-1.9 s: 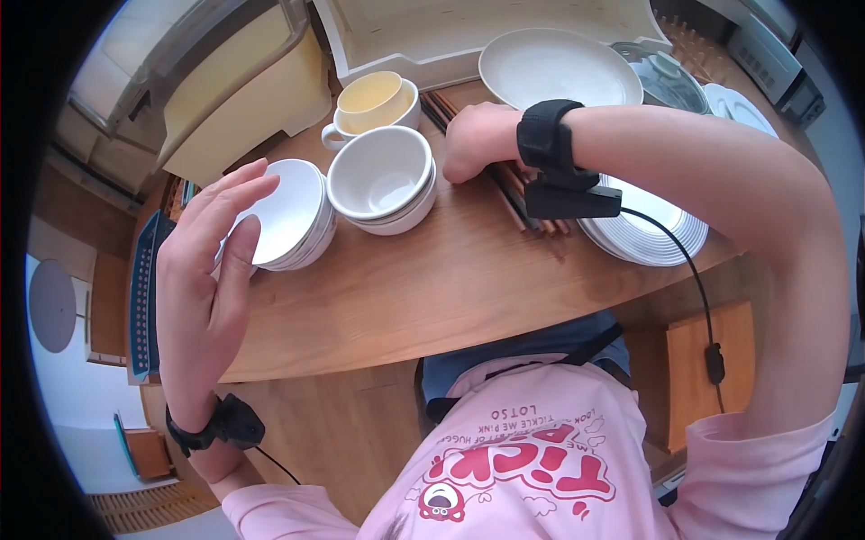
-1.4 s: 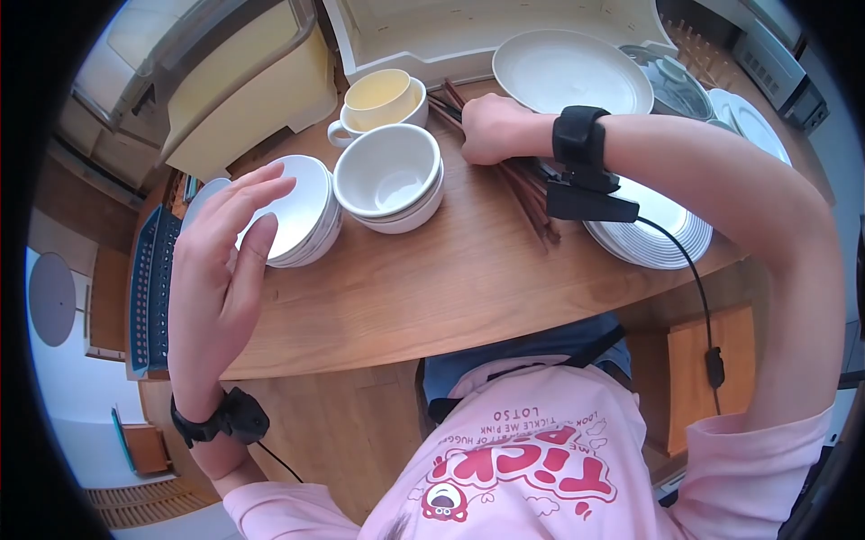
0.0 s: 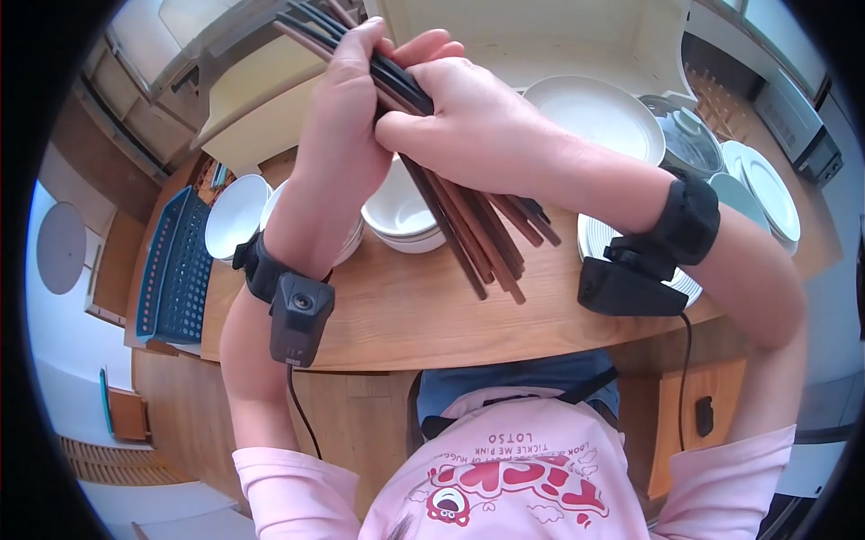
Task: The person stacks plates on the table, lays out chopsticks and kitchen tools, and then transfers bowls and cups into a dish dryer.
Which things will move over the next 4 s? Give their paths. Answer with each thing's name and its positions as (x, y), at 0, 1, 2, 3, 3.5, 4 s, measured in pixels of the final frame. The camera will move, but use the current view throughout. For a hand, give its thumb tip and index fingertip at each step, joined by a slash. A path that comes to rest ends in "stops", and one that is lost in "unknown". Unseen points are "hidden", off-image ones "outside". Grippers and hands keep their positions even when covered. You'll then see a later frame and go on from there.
bundle of brown and black chopsticks: (419, 142) (319, 70) (289, 113) hidden hidden hidden
left hand: (377, 18)/(398, 47) outside/(253, 4) (278, 24)/(304, 78) (185, 280)/(183, 284) stops
right hand: (388, 132)/(408, 132) (463, 61)/(369, 118) (384, 75)/(328, 140) (477, 32)/(420, 98) (554, 17)/(482, 77) (652, 21)/(589, 63)

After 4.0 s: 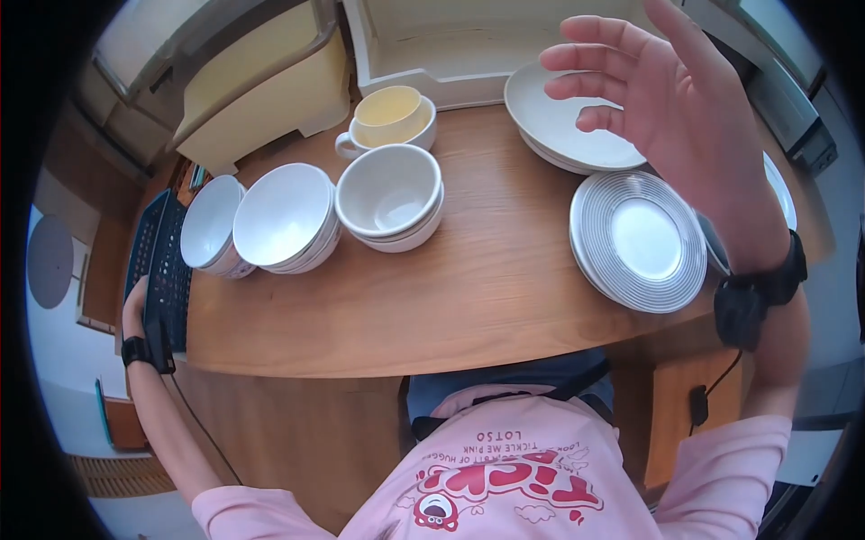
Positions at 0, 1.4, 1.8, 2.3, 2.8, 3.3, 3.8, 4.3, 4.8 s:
large cream plate: (570, 115) (562, 40) (468, 42) (433, 54) stops
plate with gray striped rim: (643, 240) (643, 240) (643, 240) (643, 240) (643, 240) (643, 240) (646, 237) (618, 241) (567, 234)
plain white plate: hidden hidden hidden hidden hidden hidden hidden (599, 255) (554, 249)
left hand: (162, 286)/(165, 287) (569, 299)/(572, 254) (567, 278)/(565, 229) (570, 277)/(568, 230) (569, 280)/(571, 232) (564, 276)/(570, 230) (577, 261)/(569, 234) (545, 248)/(549, 241) (485, 229)/(497, 230)
right hand: outside/(579, 38) (631, 57)/(642, 73) (525, 30)/(525, 42) (478, 46)/(479, 57) (511, 32)/(535, 37) (599, 107)/(610, 96) (649, 212)/(645, 178) (614, 209)/(622, 188) (586, 171)/(597, 168)

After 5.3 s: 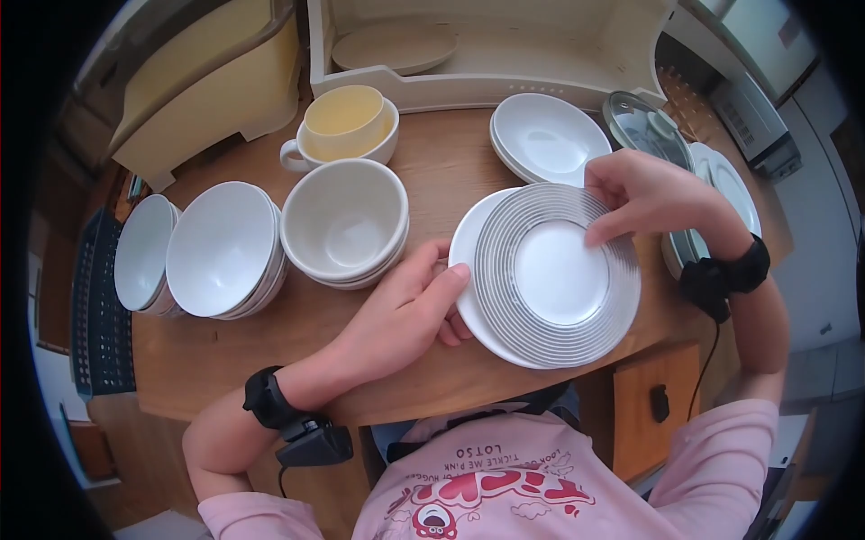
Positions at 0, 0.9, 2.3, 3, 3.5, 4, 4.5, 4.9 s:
plate with gray striped rim: (558, 273) (427, 26) (391, 53) (391, 53) (391, 53) (391, 53) (391, 53) hidden
plain white plate: (538, 279) (538, 279) (538, 279) (538, 279) (547, 263) (527, 163) (432, 30) (388, 40)
left hand: (464, 264)/(472, 259) (485, 281)/(472, 247) (486, 282)/(468, 250) (489, 271)/(473, 248) (474, 261)/(469, 248) (480, 280)/(466, 248) (481, 284)/(470, 248) (481, 290)/(471, 243)
right hand: (593, 239)/(612, 208) (470, 11)/(471, 18) (571, 169)/(595, 169) (584, 236)/(607, 222) (592, 213)/(603, 219) (587, 113)/(594, 136) (489, 25)/(493, 35) (432, 29)/(433, 36)

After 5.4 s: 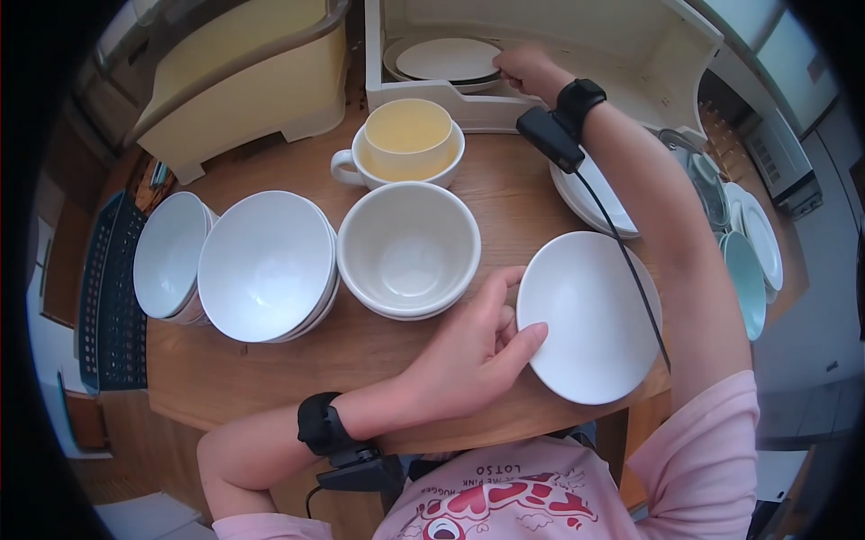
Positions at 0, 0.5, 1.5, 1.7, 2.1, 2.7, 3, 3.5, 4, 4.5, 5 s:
plain white plate: (589, 317) (589, 317) (597, 304) (607, 206) (506, 35) (450, 52) (445, 53) (442, 55) (455, 61) stops
light blue saucer: hidden hidden hidden (591, 318) (591, 318) (591, 318) (591, 318) (591, 318) (591, 318) (595, 317) (623, 292)
left hand: (543, 331)/(531, 287) (545, 331)/(530, 288) (534, 318)/(524, 282) (538, 313)/(530, 287) (549, 334)/(530, 283) (548, 337)/(528, 282) (546, 336)/(528, 285) (545, 334)/(528, 280) (542, 336)/(526, 285) (541, 333)/(526, 285) (532, 308)/(528, 286)
right hand: (495, 61)/(497, 71) (497, 61)/(504, 70) (622, 238)/(630, 239) (633, 149)/(638, 164) (557, 40)/(557, 52) (494, 46)/(488, 52) (490, 50)/(485, 59) (485, 61)/(487, 74) (511, 67)/(534, 82) (630, 289)/(652, 277) (644, 242)/(664, 244)

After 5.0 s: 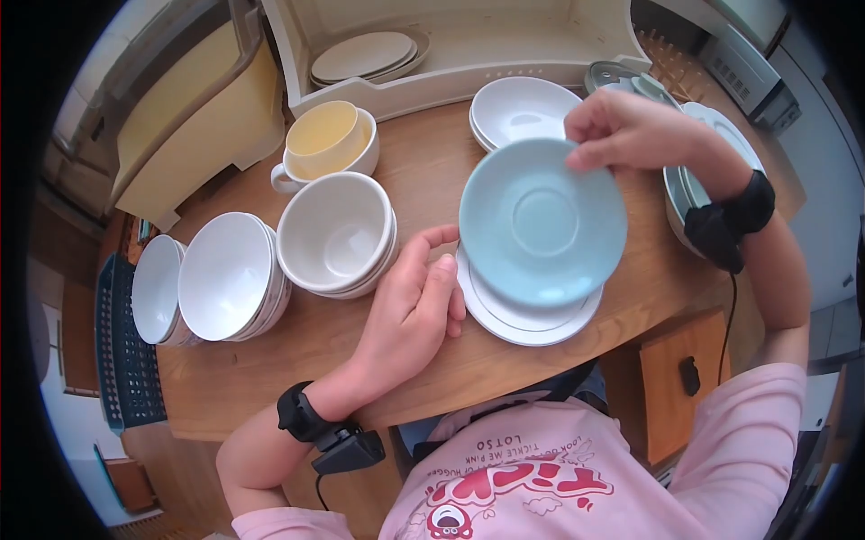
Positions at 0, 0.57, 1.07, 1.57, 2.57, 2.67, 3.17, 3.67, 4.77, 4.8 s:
light blue saucer: (543, 221) (433, 34) (370, 45) (359, 50) stops
small white plate with thin rim lines: (530, 300) (530, 300) (530, 300) (530, 300) (530, 300) (530, 300) (543, 245) (399, 26) (356, 50) (356, 50)
left hand: (457, 261)/(460, 242) (476, 283)/(460, 240) (479, 284)/(461, 238) (477, 282)/(463, 242) (477, 284)/(467, 250) (477, 283)/(467, 246) (452, 249)/(469, 246) (456, 250)/(474, 249) (461, 256)/(474, 252) (461, 256)/(474, 252)
right hand: (570, 168)/(597, 166) (497, 18)/(515, 37) (402, 28)/(408, 37) (395, 36)/(395, 46) (535, 197)/(573, 181) (554, 215)/(585, 195) (554, 195)/(571, 188) (444, 10)/(453, 20) (384, 42)/(394, 54) (383, 41)/(394, 54)

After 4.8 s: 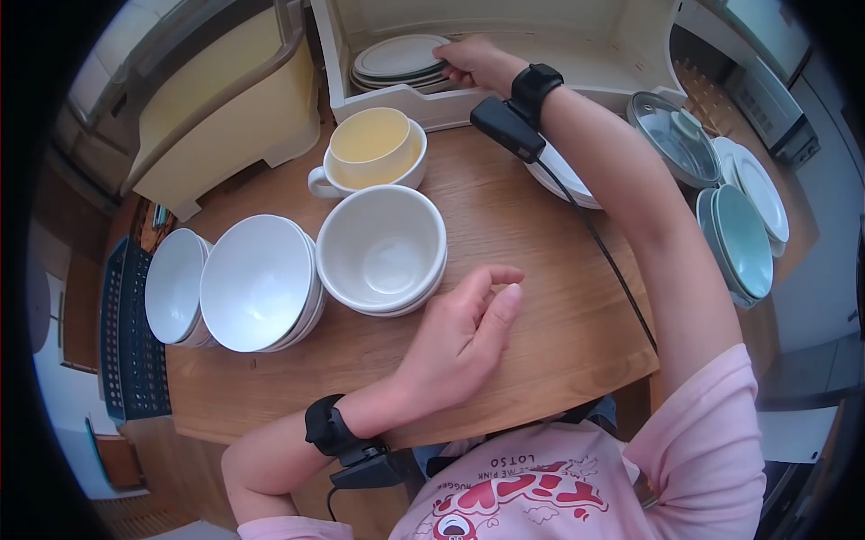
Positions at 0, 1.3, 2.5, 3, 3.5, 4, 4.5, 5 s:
white shallow bowl: (568, 169) (576, 167) (419, 31) (402, 45) stops
white shallow bowl: (561, 193) (561, 193) (561, 193) (561, 193) (561, 193) (548, 188) (545, 189) (510, 82)
left hand: (515, 288)/(521, 281) (523, 290)/(524, 287) (521, 301)/(523, 289) stops
right hand: (429, 49)/(440, 64) (578, 138)/(583, 128) (464, 28)/(464, 38) (443, 34)/(443, 40) (460, 23)/(481, 43) (564, 139)/(574, 139) (557, 145)/(553, 145) (534, 59)/(534, 71)

